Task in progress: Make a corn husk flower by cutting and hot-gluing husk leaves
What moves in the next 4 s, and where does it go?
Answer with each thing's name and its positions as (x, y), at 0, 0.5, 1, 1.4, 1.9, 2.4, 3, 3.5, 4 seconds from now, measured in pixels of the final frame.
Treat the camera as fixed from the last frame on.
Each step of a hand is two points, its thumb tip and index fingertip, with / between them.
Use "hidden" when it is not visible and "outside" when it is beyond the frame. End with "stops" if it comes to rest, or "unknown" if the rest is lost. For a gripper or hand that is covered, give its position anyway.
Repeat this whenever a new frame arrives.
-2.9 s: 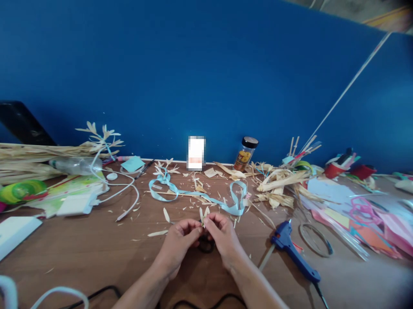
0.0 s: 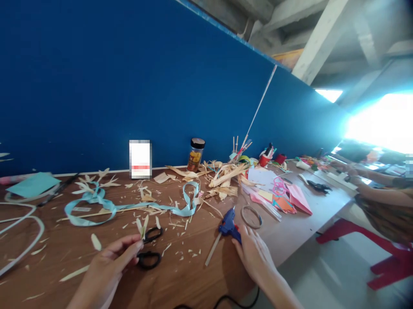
blue hot glue gun: (229, 227) (228, 217) (188, 222) (178, 230) (176, 235) stops
right hand: (238, 239)/(236, 227) (233, 225)/(224, 227) (192, 225)/(178, 236) (180, 234)/(172, 246) (176, 240)/(172, 253) (175, 240)/(174, 257) (175, 243)/(176, 260) stops

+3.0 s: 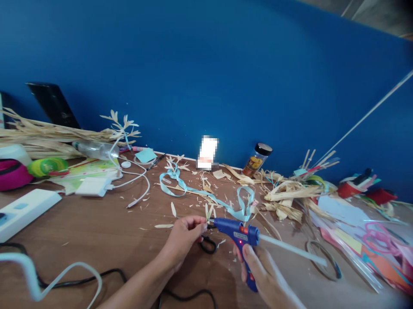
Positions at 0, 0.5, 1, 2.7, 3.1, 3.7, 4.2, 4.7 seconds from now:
blue hot glue gun: (241, 237) (240, 238) (241, 237) (308, 267) stops
small corn husk petal cluster: (208, 214) (208, 213) (208, 213) (209, 214) (213, 216) (215, 219) stops
left hand: (209, 224)/(208, 224) (209, 223)/(208, 224) (209, 223)/(208, 223) (209, 225)/(208, 224) (212, 227)/(214, 228) (214, 231)/(213, 231) (215, 230)/(216, 231) (214, 227)/(214, 232)
right hand: (244, 243)/(238, 258) (244, 245)/(238, 260) (243, 245)/(237, 260) (309, 279)/(305, 263) (212, 220)/(208, 219) (214, 225)/(210, 225) stops

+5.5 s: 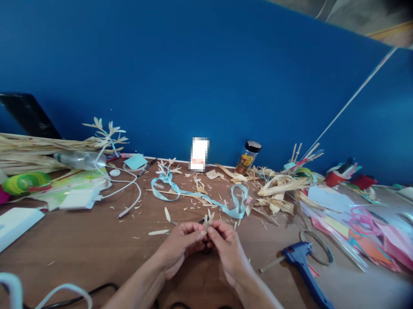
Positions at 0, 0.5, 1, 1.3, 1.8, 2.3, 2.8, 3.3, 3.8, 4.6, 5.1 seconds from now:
small corn husk petal cluster: (208, 221) (209, 221) (214, 217) (208, 220) (202, 219) (204, 220) (205, 220) (199, 216) (194, 212) (184, 207) (175, 203)
left hand: (207, 232)/(206, 235) (207, 231)/(208, 235) (205, 224)/(205, 223) (202, 221)/(205, 218) (203, 224)/(205, 229) (205, 225)/(206, 232) (205, 226)/(206, 232) (201, 222)/(201, 223) (196, 216)/(195, 218) (186, 210)/(184, 211) (177, 207)/(176, 206)
right hand: (207, 227)/(204, 225) (208, 226)/(205, 226) (216, 219)/(214, 220) (209, 224)/(207, 226) (205, 228)/(201, 233) (204, 229)/(203, 236) (204, 230)/(204, 235) (203, 233)/(203, 227) (243, 239)/(243, 243) (292, 218)/(284, 215) (208, 216)/(214, 219)

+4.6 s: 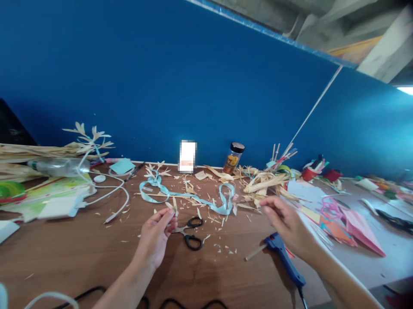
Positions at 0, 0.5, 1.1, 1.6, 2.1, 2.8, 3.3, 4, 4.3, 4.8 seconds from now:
small corn husk petal cluster: (173, 207) (164, 204) (176, 210) (178, 211) (180, 212) (181, 212) (180, 210) (183, 211) stops
single corn husk petal: (199, 213) (198, 210) (196, 205) (182, 212) (184, 211) (185, 210) (183, 209) (186, 209) (188, 209) (190, 210)
left hand: (174, 210)/(173, 210) (166, 207)/(165, 206) (178, 212)/(178, 213) (180, 215)/(179, 214) (182, 216)/(182, 215) (182, 216)/(182, 216) (181, 214)/(182, 215) (186, 217)/(185, 216) stops
right hand: (267, 208)/(262, 206) (197, 215)/(203, 217) (198, 209)/(198, 212) (183, 219)/(187, 223) (184, 217)/(187, 223) (184, 216)/(188, 222) (185, 217)/(186, 221) (187, 216)/(188, 218) (190, 211)/(188, 212) (189, 211)/(191, 214)

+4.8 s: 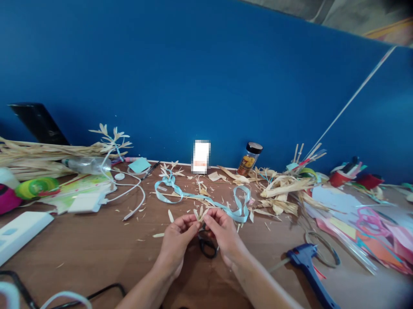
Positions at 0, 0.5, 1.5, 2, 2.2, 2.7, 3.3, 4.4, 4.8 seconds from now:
small corn husk petal cluster: (199, 215) (201, 217) (200, 217) (202, 216) (201, 217) (202, 216) (200, 215) (194, 218) (188, 221)
single corn husk petal: (205, 214) (205, 214) (206, 216) (207, 214) (207, 216) (208, 214) (205, 214) (198, 216) (190, 219)
left hand: (201, 222)/(198, 218) (203, 224)/(204, 221) (203, 225)/(202, 230) (204, 225)/(207, 227) (203, 224)/(204, 231) (206, 228)/(209, 225) (202, 224)/(203, 225) (194, 225)/(190, 218) (190, 226)/(187, 222)
right hand: (204, 215)/(206, 218) (206, 215)/(207, 219) (205, 217)/(207, 222) (206, 216)/(208, 222) (206, 217)/(207, 223) (208, 215)/(209, 221) (209, 216)/(208, 217) (225, 209)/(219, 222) (215, 219)/(210, 218)

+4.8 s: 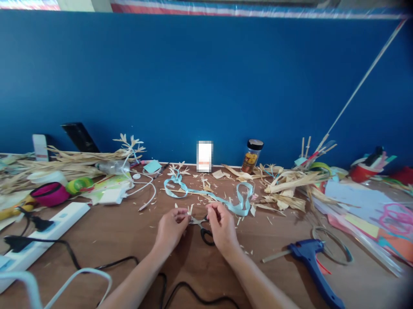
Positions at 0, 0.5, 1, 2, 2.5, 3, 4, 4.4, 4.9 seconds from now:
small corn husk petal cluster: (190, 212) (182, 216) (187, 219) (197, 221) (196, 218) (196, 218) (196, 218) (196, 218) hidden
single corn husk petal: (192, 210) (184, 215) (190, 219) (198, 220) (197, 219) hidden hidden hidden hidden
left hand: (191, 216)/(189, 213) (178, 215)/(180, 211) (183, 224)/(182, 206) (183, 219)/(189, 207) (187, 208)/(190, 201) (204, 216)/(208, 211) (197, 203)/(199, 209) (200, 209)/(200, 207) (202, 213)/(207, 216)
right hand: (211, 209)/(207, 208) (205, 211)/(203, 209) (198, 219)/(202, 199) (206, 214)/(204, 217) (210, 207)/(212, 194) (206, 210)/(210, 199) (206, 210)/(206, 201) (210, 213)/(204, 194) (208, 219)/(198, 201)

